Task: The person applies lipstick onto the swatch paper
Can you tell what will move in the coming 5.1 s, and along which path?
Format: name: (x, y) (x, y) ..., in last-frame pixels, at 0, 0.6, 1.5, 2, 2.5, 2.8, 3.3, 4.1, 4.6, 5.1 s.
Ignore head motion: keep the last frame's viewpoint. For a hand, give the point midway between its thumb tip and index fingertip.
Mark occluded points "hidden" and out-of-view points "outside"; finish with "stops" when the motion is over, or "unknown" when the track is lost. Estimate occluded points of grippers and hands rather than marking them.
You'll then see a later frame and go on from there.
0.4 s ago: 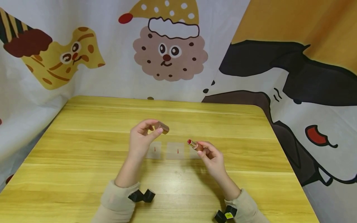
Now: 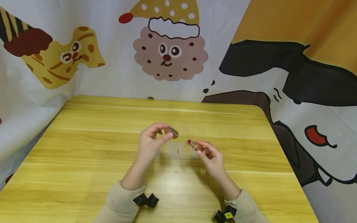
rose-gold lipstick cap: (172, 133) (182, 138) (186, 141) (188, 143) (190, 144) (190, 144) (194, 144) (211, 142) (216, 141) (217, 141)
red lipstick tube: (195, 146) (195, 146) (196, 148) (197, 148) (198, 149) (198, 149) (199, 150) (211, 149) (215, 148) (216, 149)
left hand: (171, 131) (181, 137) (186, 140) (188, 141) (191, 143) (191, 143) (197, 144) (215, 142) (220, 140) (220, 141)
right hand: (199, 148) (198, 148) (198, 149) (198, 149) (198, 150) (197, 151) (200, 152) (210, 150) (214, 148) (215, 149)

